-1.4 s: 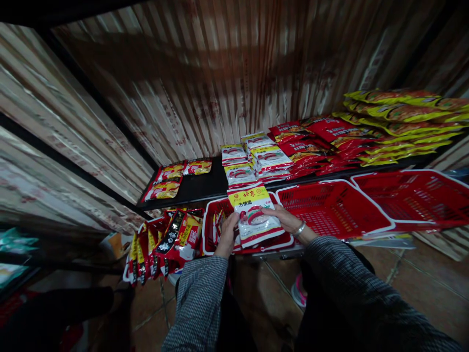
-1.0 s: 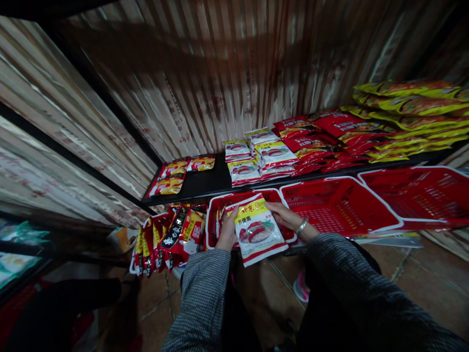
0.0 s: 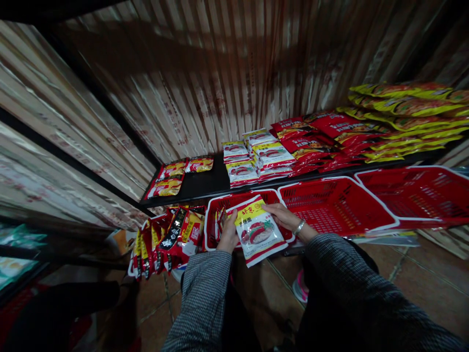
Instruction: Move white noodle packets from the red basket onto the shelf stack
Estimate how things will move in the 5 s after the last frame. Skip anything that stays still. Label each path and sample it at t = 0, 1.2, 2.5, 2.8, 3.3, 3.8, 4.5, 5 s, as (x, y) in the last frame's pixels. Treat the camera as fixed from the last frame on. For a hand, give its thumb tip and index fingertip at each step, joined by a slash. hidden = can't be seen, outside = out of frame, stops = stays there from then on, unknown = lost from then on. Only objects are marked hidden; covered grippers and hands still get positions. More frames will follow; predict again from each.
white and yellow noodle packet: (257, 231) (254, 213) (239, 208) (237, 199) (240, 196) (240, 193) (236, 197) (240, 184)
left hand: (239, 208)/(244, 210) (247, 212)/(245, 209) (223, 198)/(226, 199) (223, 189)/(225, 191) (225, 184)/(230, 186) (226, 184)/(229, 187) (223, 184)/(225, 188) (230, 186)/(230, 185)
right hand: (260, 206)/(258, 210) (262, 209)/(259, 207) (257, 217)/(256, 216) (254, 213)/(254, 216) (245, 212)/(245, 210) (238, 217)/(237, 217) (251, 202)/(248, 203) (253, 190)/(251, 192)

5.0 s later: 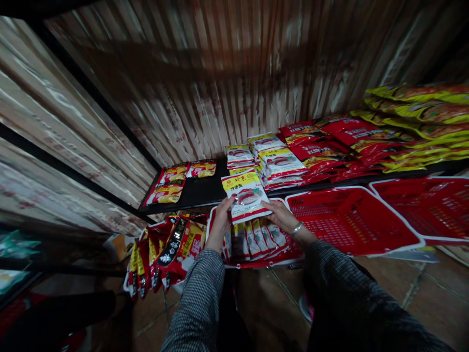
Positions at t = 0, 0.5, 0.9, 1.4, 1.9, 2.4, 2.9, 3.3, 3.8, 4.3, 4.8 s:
white and yellow noodle packet: (246, 196) (245, 183) (246, 177) stops
white and yellow noodle packet: hidden hidden hidden hidden hidden hidden (227, 241) (230, 235) (252, 230) (265, 227) (257, 220)
left hand: (235, 197)/(235, 195) (242, 194)/(236, 188) (242, 186)/(238, 180) (240, 187)/(233, 177) (241, 190)/(234, 180) (228, 207)/(227, 201) (231, 233)/(228, 226) (224, 229)/(219, 217) (241, 225)/(241, 223) (257, 225)/(255, 221) (244, 210)/(248, 213)
right hand: (261, 203)/(258, 204) (259, 190)/(260, 190) (260, 190)/(261, 188) (259, 191)/(260, 188) (259, 191)/(260, 189) (256, 204)/(256, 201) (229, 239)/(230, 234) unknown

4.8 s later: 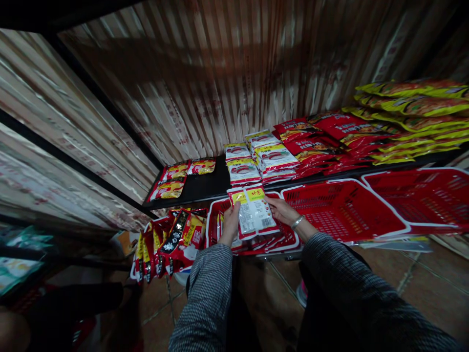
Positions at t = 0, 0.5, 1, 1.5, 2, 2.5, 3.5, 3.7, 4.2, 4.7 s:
white and yellow noodle packet: (253, 211) (255, 209) (252, 201) (256, 202) (250, 210) (263, 217) (278, 235) (278, 236) (271, 222) (257, 220)
left hand: (241, 201)/(244, 205) (240, 202)/(243, 203) (250, 213)/(246, 206) (249, 214)/(236, 197) (256, 218)/(253, 212) (253, 224)/(253, 219) (272, 241)/(269, 232) (273, 238)/(271, 233) (252, 222)/(252, 221) (232, 206)/(235, 214)
right hand: (262, 199)/(262, 200) (263, 199)/(263, 200) (264, 205)/(263, 203) (268, 207)/(266, 205) (254, 230)/(251, 218) (271, 198)/(270, 201) (266, 203)/(269, 209) (266, 201)/(268, 207) (275, 193)/(275, 191) (273, 199)/(278, 209)

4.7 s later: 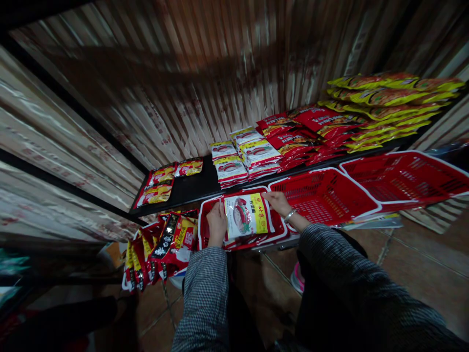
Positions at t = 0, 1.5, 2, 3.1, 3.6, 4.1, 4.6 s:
white and yellow noodle packet: (246, 215) (252, 213) (253, 213) (241, 205) (250, 204) (249, 210) (253, 218)
left hand: (221, 204)/(225, 211) (228, 205)/(231, 210) (232, 207)/(235, 208) (234, 211)/(228, 205) (222, 207)/(233, 206) (236, 211)/(236, 210) (246, 219)/(243, 215)
right hand: (260, 194)/(265, 202) (263, 188)/(269, 197) (261, 188)/(264, 195) (263, 190)/(263, 192) (259, 198)/(254, 193) (255, 202)/(251, 198) (257, 191)/(256, 194)

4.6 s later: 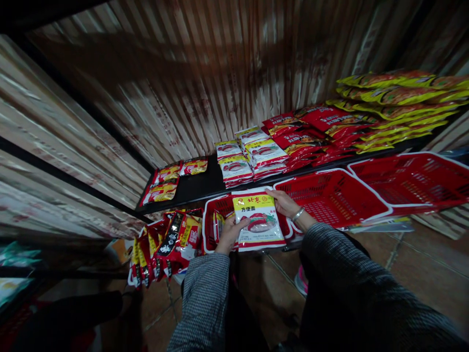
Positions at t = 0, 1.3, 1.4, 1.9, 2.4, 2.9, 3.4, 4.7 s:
white and yellow noodle packet: (258, 218) (244, 208) (242, 209) (248, 201) (249, 199) (253, 214) (254, 207) (273, 237)
left hand: (251, 219)/(248, 215) (241, 211)/(236, 208) (240, 211)/(235, 207) (245, 215)/(241, 208) (251, 223)/(248, 222) (246, 223)/(241, 216) (250, 210)/(245, 206) (269, 229)/(267, 226)
right hand: (263, 191)/(262, 194) (259, 212)/(254, 211) (259, 213)/(254, 212) (262, 205)/(257, 203) (263, 205)/(258, 202) (266, 214)/(260, 212) (266, 194)/(263, 195) (258, 201)/(259, 205)

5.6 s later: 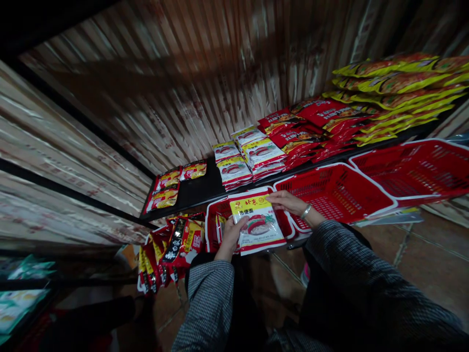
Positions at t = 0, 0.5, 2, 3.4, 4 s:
white and yellow noodle packet: (256, 222) (252, 218) (251, 204) (241, 205) (218, 162)
left hand: (249, 217)/(247, 213) (246, 214)/(242, 211) (247, 216)/(243, 209) (236, 212)/(234, 206) (215, 168)/(211, 166)
right hand: (265, 198)/(264, 200) (262, 204)/(259, 204) (262, 208)/(258, 204) (259, 209)/(255, 207) (230, 165)/(233, 165)

